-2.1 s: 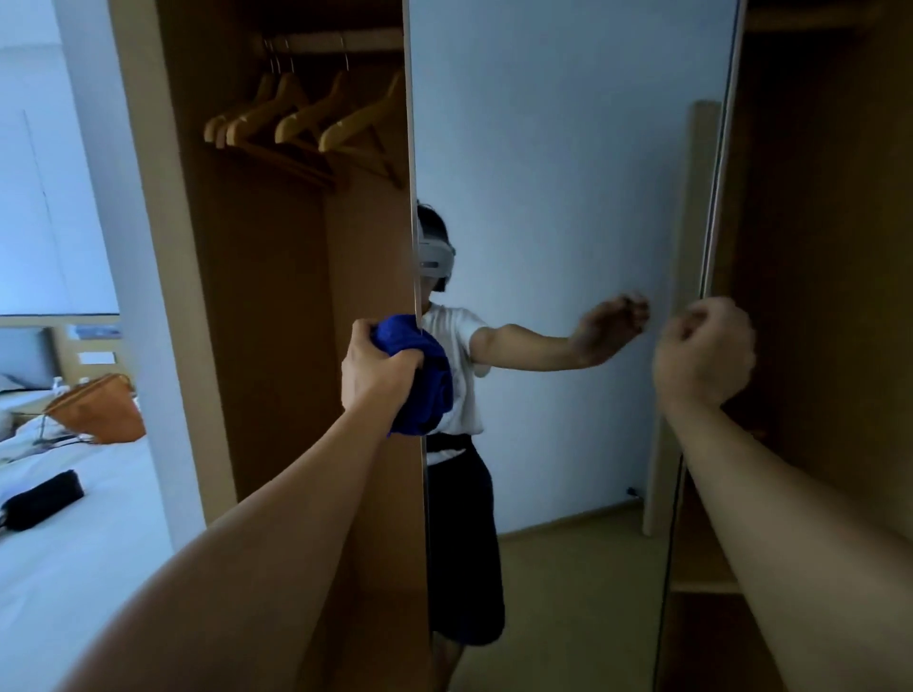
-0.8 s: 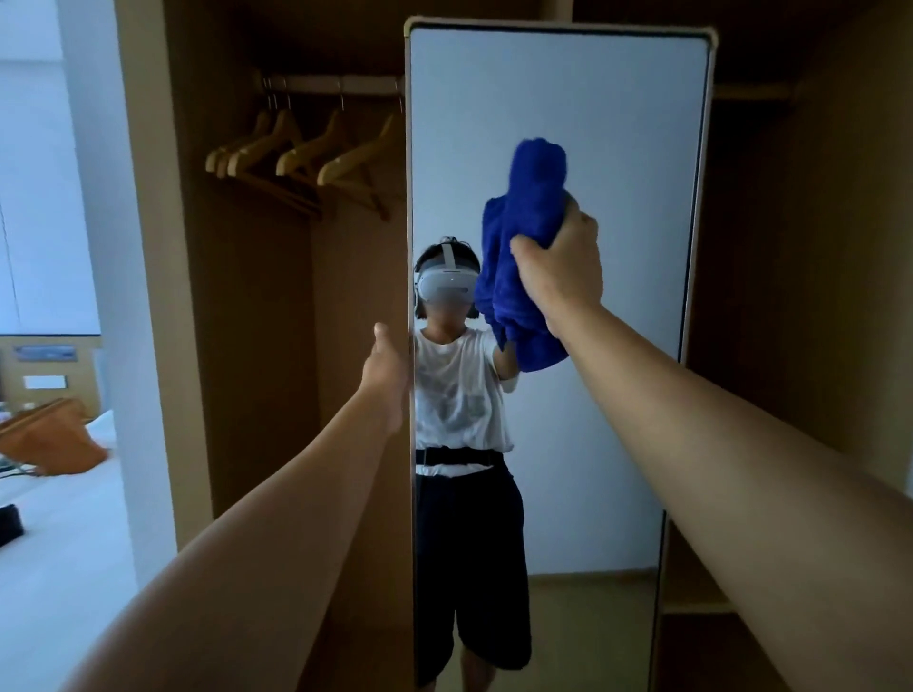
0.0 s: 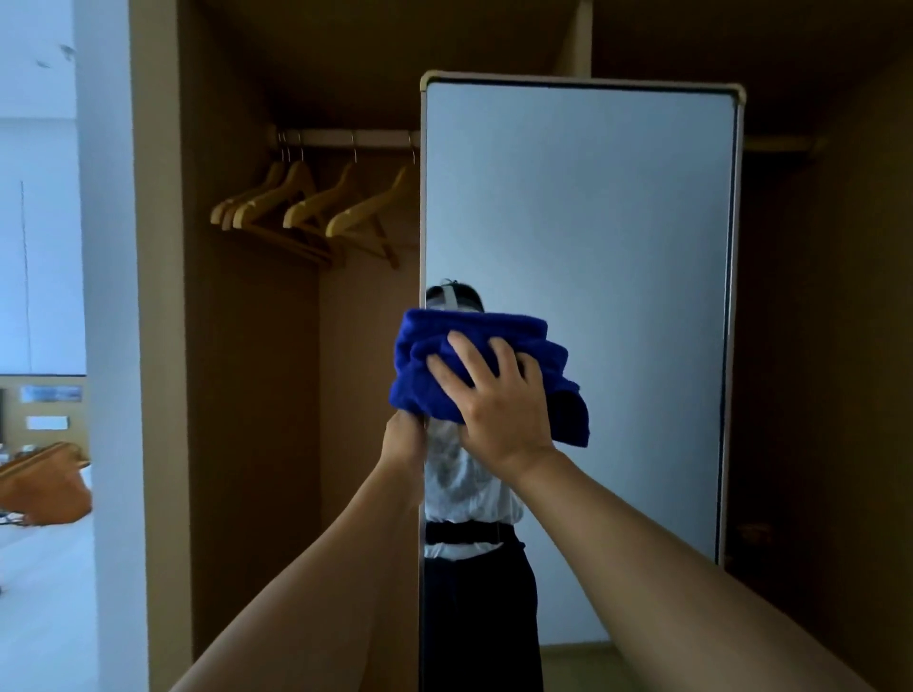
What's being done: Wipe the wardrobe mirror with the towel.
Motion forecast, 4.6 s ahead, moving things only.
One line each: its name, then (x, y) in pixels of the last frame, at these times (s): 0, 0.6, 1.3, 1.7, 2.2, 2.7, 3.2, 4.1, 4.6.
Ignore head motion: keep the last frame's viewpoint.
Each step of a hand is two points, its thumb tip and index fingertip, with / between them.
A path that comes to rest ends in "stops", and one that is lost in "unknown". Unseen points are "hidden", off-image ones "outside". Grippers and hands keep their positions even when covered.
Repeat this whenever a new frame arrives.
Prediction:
blue towel: (485, 374) (486, 174) (506, 104) (610, 138) (689, 204) (561, 335) (538, 433) (504, 536) (492, 653)
tall framed wardrobe mirror door: (573, 449) (570, 419) (558, 394) (571, 404) (569, 412) (568, 421) (564, 407) (545, 463) (533, 511)
left hand: (423, 394)/(443, 391) (412, 397)/(444, 412) (412, 396)/(443, 419) (411, 397)/(446, 421) (405, 395)/(441, 420) (407, 394)/(438, 413) (416, 385)/(436, 408) (418, 478)/(444, 498) (416, 481)/(440, 494)
right hand: (466, 387)/(443, 353) (455, 199)/(438, 119) (485, 73)/(508, 63) (587, 113)/(615, 60) (660, 192)/(713, 134) (534, 363)/(545, 300) (517, 455)/(512, 402) (480, 557)/(461, 523) (472, 678)/(444, 644)

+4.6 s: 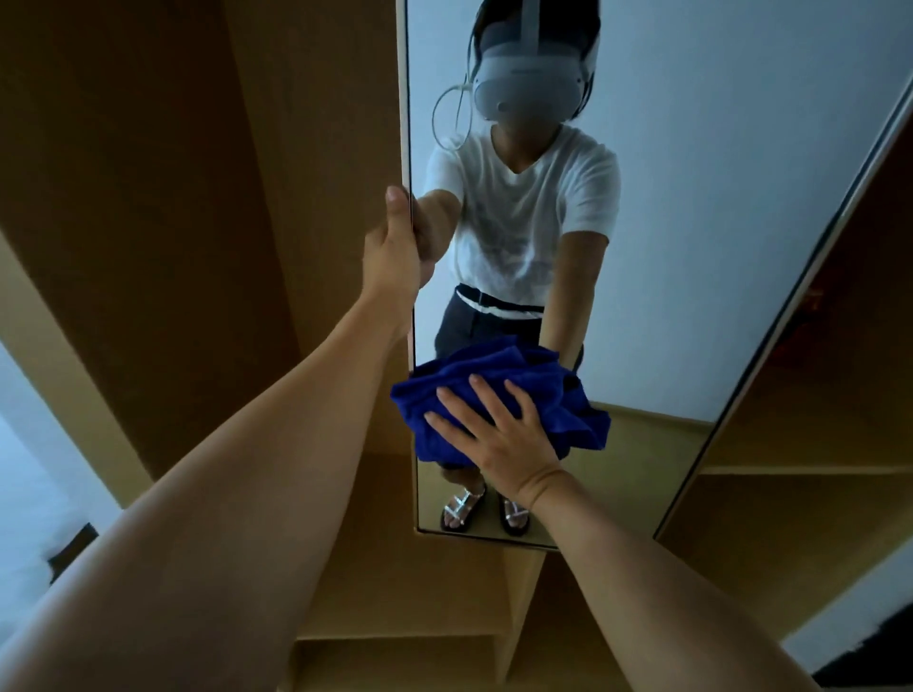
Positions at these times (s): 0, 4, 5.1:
blue towel: (494, 410) (643, 545) (765, 455)
tall framed wardrobe mirror door: (611, 200) (589, 228) (621, 137)
left hand: (389, 186)/(429, 217) (395, 282)/(433, 324) (395, 283)/(406, 300)
right hand: (468, 433)/(436, 401) (650, 501)/(673, 501) (774, 421)/(761, 406)

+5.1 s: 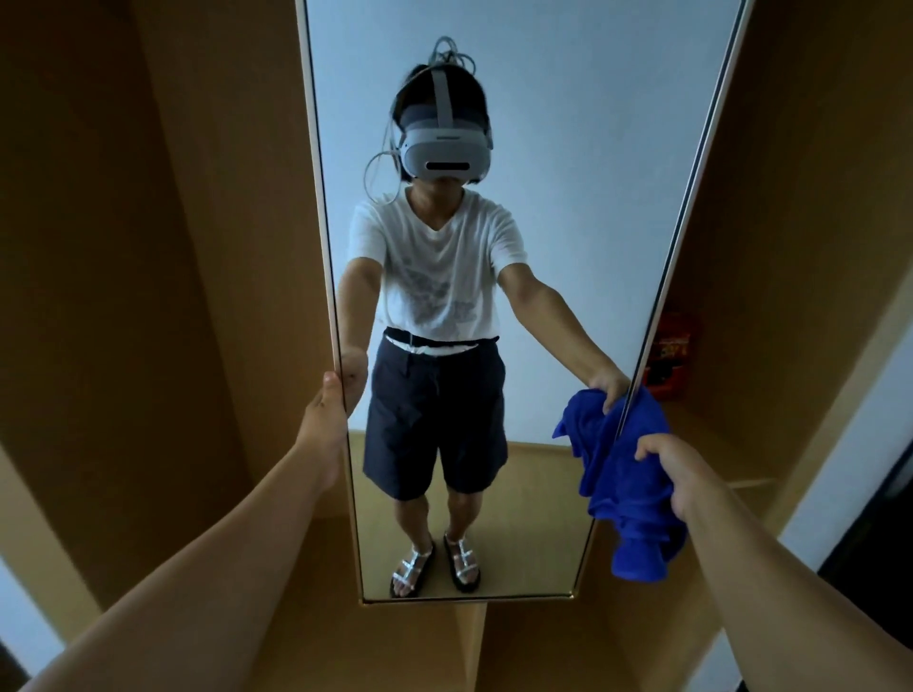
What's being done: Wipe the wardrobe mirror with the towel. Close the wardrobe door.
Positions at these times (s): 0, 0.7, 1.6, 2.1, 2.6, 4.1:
blue towel: (636, 488) (673, 529) (648, 623) (591, 651) (540, 601) (491, 510)
tall framed wardrobe mirror door: (502, 250) (524, 246) (554, 257) (545, 291) (518, 296) (471, 258)
left hand: (328, 371)/(339, 381) (338, 385)/(344, 386) (597, 530)/(604, 521) (526, 509)/(527, 521) (488, 484)/(493, 497) (462, 396)/(452, 409)
right hand: (636, 461)/(632, 447) (630, 454)/(638, 471) (582, 537)/(595, 515) (517, 564)/(531, 538) (495, 498)/(521, 513) (476, 415)/(504, 436)

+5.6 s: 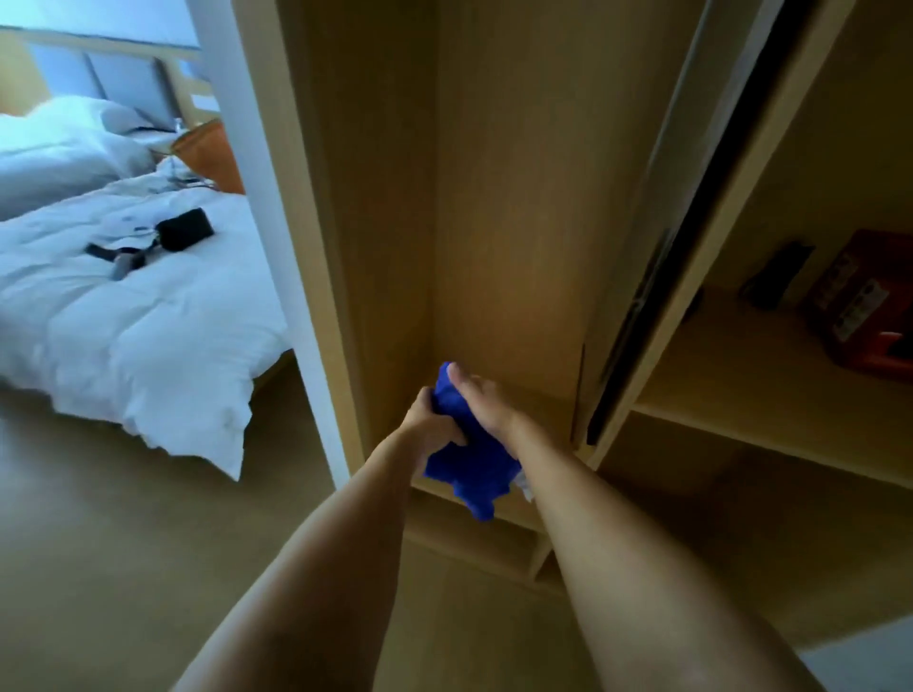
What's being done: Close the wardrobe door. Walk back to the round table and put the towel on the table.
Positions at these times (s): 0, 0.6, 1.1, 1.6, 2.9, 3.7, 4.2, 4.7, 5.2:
blue towel: (468, 445) (200, 573) outside outside outside outside outside outside outside
left hand: (464, 445)/(453, 403) (184, 566)/(140, 543) outside outside outside outside outside outside outside
right hand: (448, 365)/(441, 399) (216, 581)/(205, 526) outside outside outside outside outside outside outside

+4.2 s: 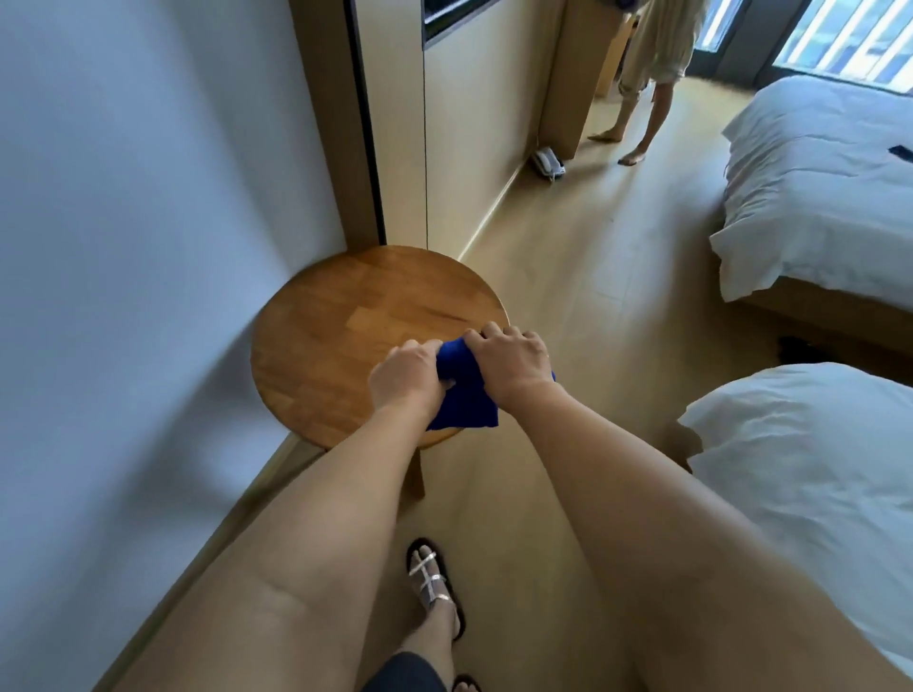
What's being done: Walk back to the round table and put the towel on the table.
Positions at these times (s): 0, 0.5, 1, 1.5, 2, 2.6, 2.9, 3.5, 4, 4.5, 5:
blue towel: (464, 385) (417, 288) (384, 259) (378, 268) (390, 307) (415, 321) (424, 324) (416, 320) (413, 330) (413, 324) (421, 316)
left hand: (445, 365)/(444, 349) (402, 279)/(396, 266) (377, 255)/(357, 253) (371, 276)/(355, 269) (410, 309)/(372, 312) (445, 325)/(430, 327) (425, 337)/(398, 338) (401, 331)/(399, 323) (405, 346)/(389, 373) (378, 316)/(390, 337) (397, 323)/(398, 308)
right hand: (486, 365)/(472, 336) (434, 282)/(418, 255) (392, 246)/(371, 235) (386, 261)/(353, 249) (403, 310)/(372, 295) (448, 324)/(441, 319) (427, 309)/(396, 304) (396, 304)/(383, 309) (417, 304)/(418, 296) (405, 301)/(401, 295) (397, 289)/(376, 287)

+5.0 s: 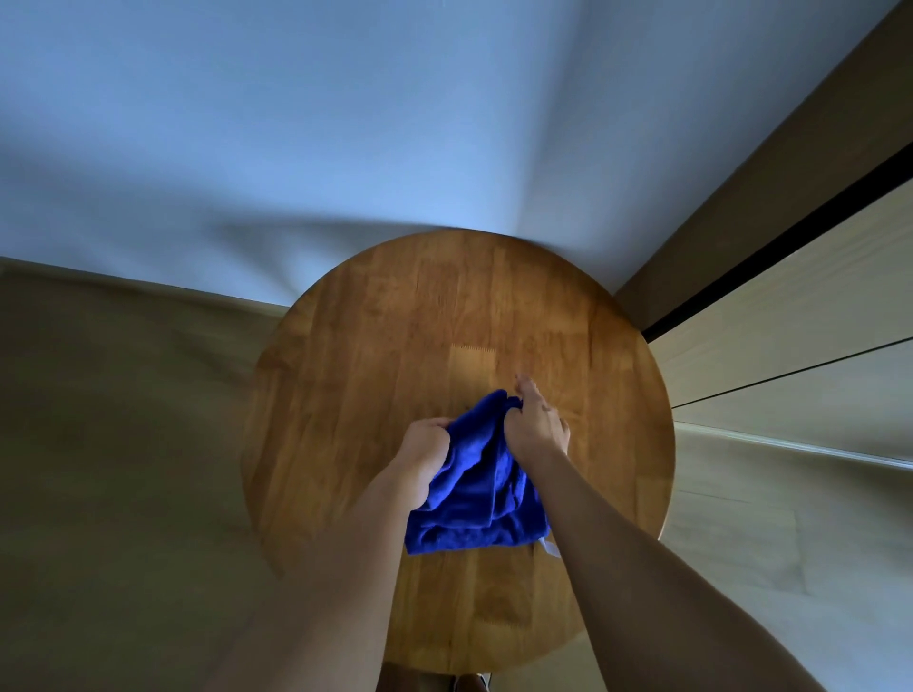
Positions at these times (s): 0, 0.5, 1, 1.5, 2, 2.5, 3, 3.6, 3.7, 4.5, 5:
blue towel: (478, 478) (476, 474) (488, 420) (500, 415) (503, 375) (502, 360) (543, 372) (458, 444) (445, 437) (504, 367) (489, 340)
left hand: (440, 442)/(475, 430) (481, 431)/(486, 425) (395, 415)/(395, 424) (341, 419)/(347, 408) (290, 320)/(306, 276) (288, 333)/(272, 299) (281, 287)/(322, 269) (423, 320)/(473, 305) (426, 317)/(482, 281) (424, 374)/(413, 364) (387, 282)/(376, 248)
right hand: (519, 411)/(520, 370) (498, 427)/(487, 384) (534, 322)/(535, 316) (650, 278)/(651, 280) (800, 244)/(749, 252) (798, 293)/(769, 288) outside (510, 310)/(465, 305) (504, 311)/(461, 300) (623, 261)/(591, 203) (728, 213)/(689, 162)

